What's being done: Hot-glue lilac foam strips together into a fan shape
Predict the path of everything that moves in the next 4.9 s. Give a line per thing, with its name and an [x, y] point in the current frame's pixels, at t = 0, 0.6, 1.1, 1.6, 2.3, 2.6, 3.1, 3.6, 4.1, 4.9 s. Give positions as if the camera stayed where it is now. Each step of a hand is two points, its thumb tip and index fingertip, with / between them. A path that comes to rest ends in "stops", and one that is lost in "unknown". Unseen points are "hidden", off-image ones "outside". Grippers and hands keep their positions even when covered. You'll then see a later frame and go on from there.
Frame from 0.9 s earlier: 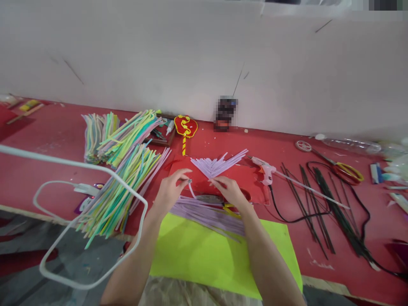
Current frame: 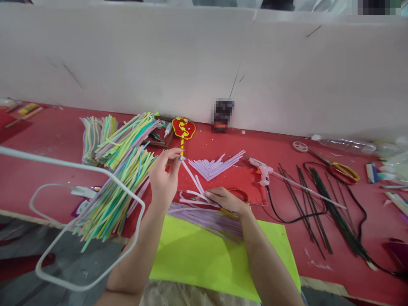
single lilac strip: [200, 188] [191, 180] [184, 173] [203, 168] [217, 165] stops
left hand: [181, 158]/[182, 153] [210, 170]/[209, 156] [181, 160]/[188, 161] [185, 154]/[190, 156] [189, 158]/[189, 160] [184, 157]/[185, 159] stops
right hand: [205, 195]/[202, 203] [200, 199]/[197, 201] [199, 202]/[197, 201] [214, 183]/[210, 179] [248, 166]/[240, 171] [256, 166]/[248, 171] [255, 165]/[247, 173] [258, 165]/[254, 177] [257, 164]/[253, 176] [268, 166]/[257, 175]

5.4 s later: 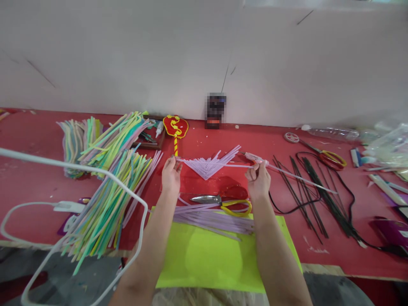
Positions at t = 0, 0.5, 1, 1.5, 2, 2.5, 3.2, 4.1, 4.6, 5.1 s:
single lilac strip: [215, 164] [215, 162] [224, 158] [222, 159] [212, 165] [213, 167] [215, 170] [216, 170] [221, 175] [224, 177]
left hand: [175, 157]/[174, 161] [175, 156]/[175, 161] [165, 159]/[166, 161] [217, 189]/[217, 187] [202, 165]/[202, 162] [205, 167]/[203, 167] [209, 169]/[206, 171] [212, 170]/[209, 171] [217, 177]/[215, 177] [221, 180]/[218, 178]
right hand: [266, 160]/[256, 170] [251, 162]/[251, 159] [245, 162]/[241, 163] [240, 164]/[236, 166] [233, 166]/[229, 166] [229, 167]/[230, 168] [224, 169]/[224, 167] [226, 169]/[226, 168] [229, 168]/[229, 169] [233, 167]/[231, 162]

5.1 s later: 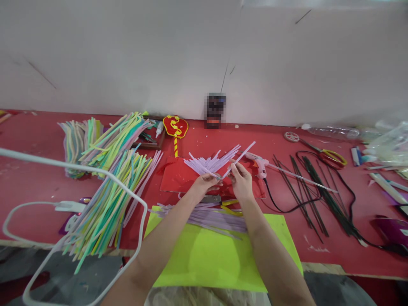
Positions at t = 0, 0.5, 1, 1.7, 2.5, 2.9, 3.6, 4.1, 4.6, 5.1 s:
right hand: [232, 166]/[231, 161] [222, 170]/[220, 173] [222, 169]/[222, 173] [225, 168]/[225, 175] [222, 173]/[223, 176] [227, 178]/[224, 179] [224, 180]/[226, 179] [222, 177]/[225, 176] [223, 174]/[225, 175] [228, 171]/[228, 173]

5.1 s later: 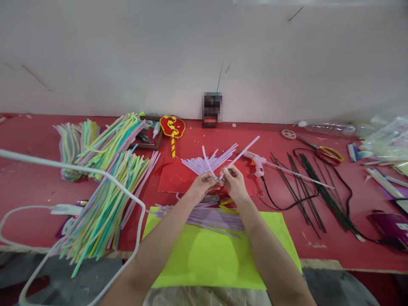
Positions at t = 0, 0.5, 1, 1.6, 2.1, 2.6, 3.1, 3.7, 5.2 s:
single lilac strip: [224, 173] [213, 172] [216, 172] [210, 176] [210, 176] [211, 176] [210, 176] [213, 174] [218, 175]
left hand: [218, 179]/[215, 181] [207, 171]/[203, 169] [202, 167]/[199, 169] [187, 160]/[182, 164] [183, 159]/[180, 162] [182, 160]/[178, 157] [181, 161]/[176, 154] [182, 157]/[186, 154] [218, 181]/[215, 182]
right hand: [224, 170]/[225, 172] [217, 172]/[215, 177] [212, 174]/[215, 182] [206, 177]/[206, 183] [205, 178]/[206, 183] [205, 178]/[207, 184] [204, 179]/[207, 184] [208, 175]/[211, 183] [216, 171]/[219, 177]

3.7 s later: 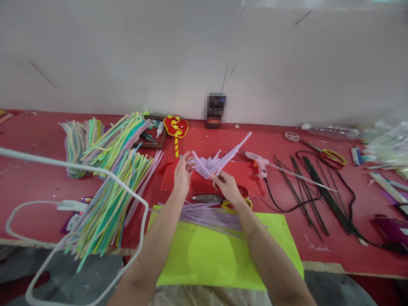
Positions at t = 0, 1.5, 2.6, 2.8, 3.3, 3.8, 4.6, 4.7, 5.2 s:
single lilac strip: [217, 174] [221, 175] [222, 181] [222, 182] [220, 183] [214, 180] [210, 179] [211, 178] [212, 176]
left hand: [186, 157]/[190, 153] [222, 181]/[218, 183] [223, 185]/[220, 189] [223, 187]/[220, 189] [216, 183]/[216, 183] [209, 174]/[206, 174] [203, 171]/[201, 171] stops
right hand: [211, 175]/[215, 183] [220, 171]/[222, 177] [232, 165]/[227, 168] [237, 164]/[232, 168] [240, 163]/[237, 170] [228, 167]/[227, 169] [209, 184]/[208, 179] [208, 183]/[208, 180] [210, 180]/[210, 180]

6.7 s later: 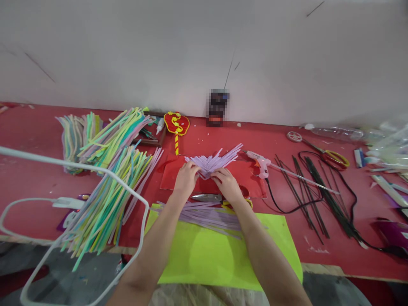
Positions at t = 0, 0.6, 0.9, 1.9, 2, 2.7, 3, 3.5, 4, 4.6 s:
left hand: [197, 174]/[202, 172] [198, 176]/[200, 175] [198, 175]/[200, 174] [198, 175]/[200, 174] [198, 175]/[200, 174] [198, 174]/[201, 172] [202, 176]/[203, 173] [201, 176]/[200, 164] [202, 175]/[197, 160] [204, 175]/[199, 159]
right hand: [213, 177]/[208, 177] [213, 177]/[207, 174] [213, 177]/[207, 174] [211, 178]/[207, 174] [212, 178]/[208, 174] [213, 176]/[208, 174] [213, 176]/[208, 174] [210, 179]/[209, 174] [209, 178]/[208, 174] [230, 170]/[226, 165]

